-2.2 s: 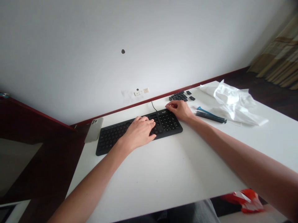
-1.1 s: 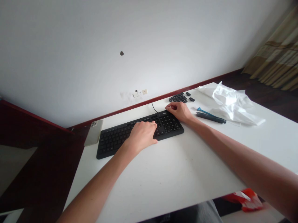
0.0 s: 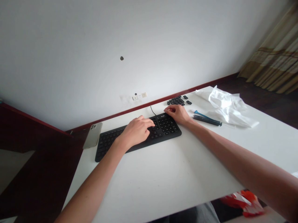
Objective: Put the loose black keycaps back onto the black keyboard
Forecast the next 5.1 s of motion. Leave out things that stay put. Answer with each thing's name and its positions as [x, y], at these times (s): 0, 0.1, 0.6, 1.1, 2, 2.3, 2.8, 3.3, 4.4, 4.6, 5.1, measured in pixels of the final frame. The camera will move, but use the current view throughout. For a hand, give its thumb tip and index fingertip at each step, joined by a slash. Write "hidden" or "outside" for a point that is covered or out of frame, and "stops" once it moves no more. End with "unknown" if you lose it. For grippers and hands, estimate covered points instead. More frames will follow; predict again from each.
small black keycap: hidden hidden hidden hidden hidden [174, 105] [172, 108] [173, 109] [171, 111] stops
left hand: [146, 128]/[155, 127] [147, 128]/[155, 129] [147, 130]/[156, 131] [152, 127]/[152, 130] [129, 128]/[129, 123] [129, 128]/[129, 124] [130, 127]/[129, 124] [141, 135]/[140, 123] [146, 154]/[145, 126] stops
right hand: [166, 110]/[166, 113] [166, 110]/[166, 113] [166, 110]/[166, 112] [167, 110]/[167, 111] [180, 103]/[176, 101] [178, 107]/[174, 103] [177, 108]/[173, 106] [177, 109]/[173, 108] [173, 110]/[172, 110] [173, 112]/[173, 111] [171, 112]/[170, 112]

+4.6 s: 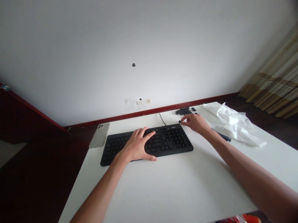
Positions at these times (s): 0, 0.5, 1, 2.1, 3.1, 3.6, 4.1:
small black keycap: [180, 121] [179, 121] [171, 130] [166, 136] [167, 138] stops
right hand: [182, 122]/[182, 122] [180, 122]/[179, 122] [170, 132]/[172, 129] [169, 136]/[168, 136] [171, 139]/[168, 139] [170, 139]/[170, 143] [171, 140]/[173, 146]

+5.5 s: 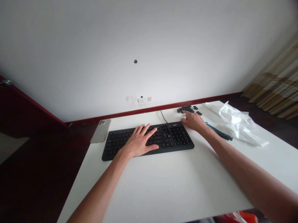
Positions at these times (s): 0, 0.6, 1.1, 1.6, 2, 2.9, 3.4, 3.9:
small black keycap: [183, 112] [182, 117] [182, 118] [169, 128] [169, 130] [168, 133] stops
right hand: [184, 119]/[183, 111] [185, 118]/[179, 114] [184, 118]/[180, 118] [172, 129]/[169, 127] [172, 131]/[170, 133] [171, 133]/[169, 135] [170, 132]/[168, 134] [171, 132]/[167, 133]

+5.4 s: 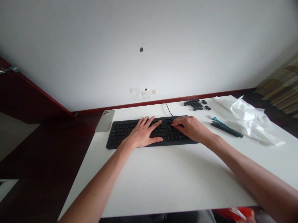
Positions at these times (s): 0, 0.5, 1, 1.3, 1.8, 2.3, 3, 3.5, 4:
small black keycap: hidden hidden hidden hidden [187, 103] [187, 104] [186, 109] [184, 109] [173, 117]
right hand: [176, 125]/[172, 128] [180, 127]/[174, 130] [178, 128]/[176, 133] [179, 124]/[173, 128] [199, 90]/[192, 91] [190, 103]/[186, 103] [189, 107]/[185, 108] [186, 112]/[183, 109] [175, 120]/[172, 118]

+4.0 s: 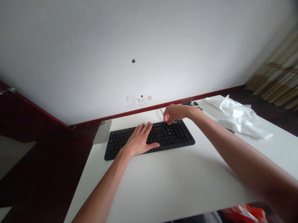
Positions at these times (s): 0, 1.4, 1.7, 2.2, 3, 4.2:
small black keycap: [167, 122] [162, 127] stops
right hand: [169, 124]/[166, 123] [164, 129]/[163, 127] stops

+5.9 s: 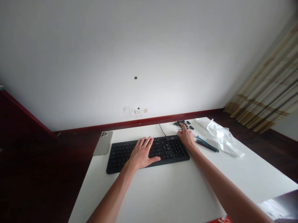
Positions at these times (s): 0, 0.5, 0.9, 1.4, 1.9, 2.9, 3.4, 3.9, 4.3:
small black keycap: hidden hidden hidden [178, 124] [176, 131] [177, 133] [169, 123] [168, 125] [167, 136]
right hand: [181, 130]/[181, 124] [181, 131]/[180, 124] [180, 130]/[180, 123] [180, 130]/[179, 124] [182, 135]/[179, 130] [178, 133]/[178, 132] [177, 129]/[175, 127] [169, 126]/[166, 127] [170, 134]/[167, 135]

